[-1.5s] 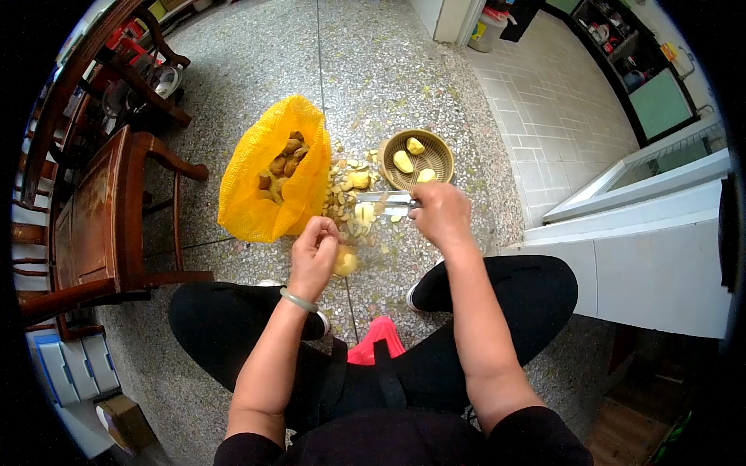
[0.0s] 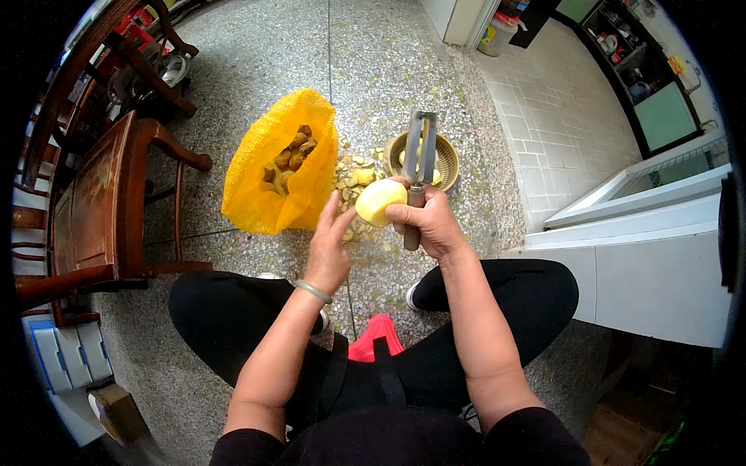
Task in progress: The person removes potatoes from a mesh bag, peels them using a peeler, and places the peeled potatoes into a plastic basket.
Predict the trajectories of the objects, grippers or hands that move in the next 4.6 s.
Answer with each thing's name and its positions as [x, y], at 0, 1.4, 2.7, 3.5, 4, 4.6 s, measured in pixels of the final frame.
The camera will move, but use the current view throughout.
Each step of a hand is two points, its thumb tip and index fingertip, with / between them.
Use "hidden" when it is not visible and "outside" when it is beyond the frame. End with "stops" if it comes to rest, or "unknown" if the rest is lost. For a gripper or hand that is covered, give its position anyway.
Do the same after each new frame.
partly peeled potato: [380, 202] [339, 234] [348, 235] [330, 220] [336, 225] [333, 236]
metal peeler with wooden handle: [417, 177] [371, 203] [349, 218] [338, 220] [350, 210] [413, 155]
left hand: [339, 241]/[343, 204] [323, 228]/[349, 212] [334, 230]/[345, 207] [312, 218]/[337, 197] [330, 225]/[336, 204] [326, 214]/[337, 206]
right hand: [387, 209]/[389, 184] [388, 217]/[391, 203] [376, 223]/[376, 206] [367, 226]/[370, 208] [377, 217]/[377, 205] [419, 176]/[414, 172]

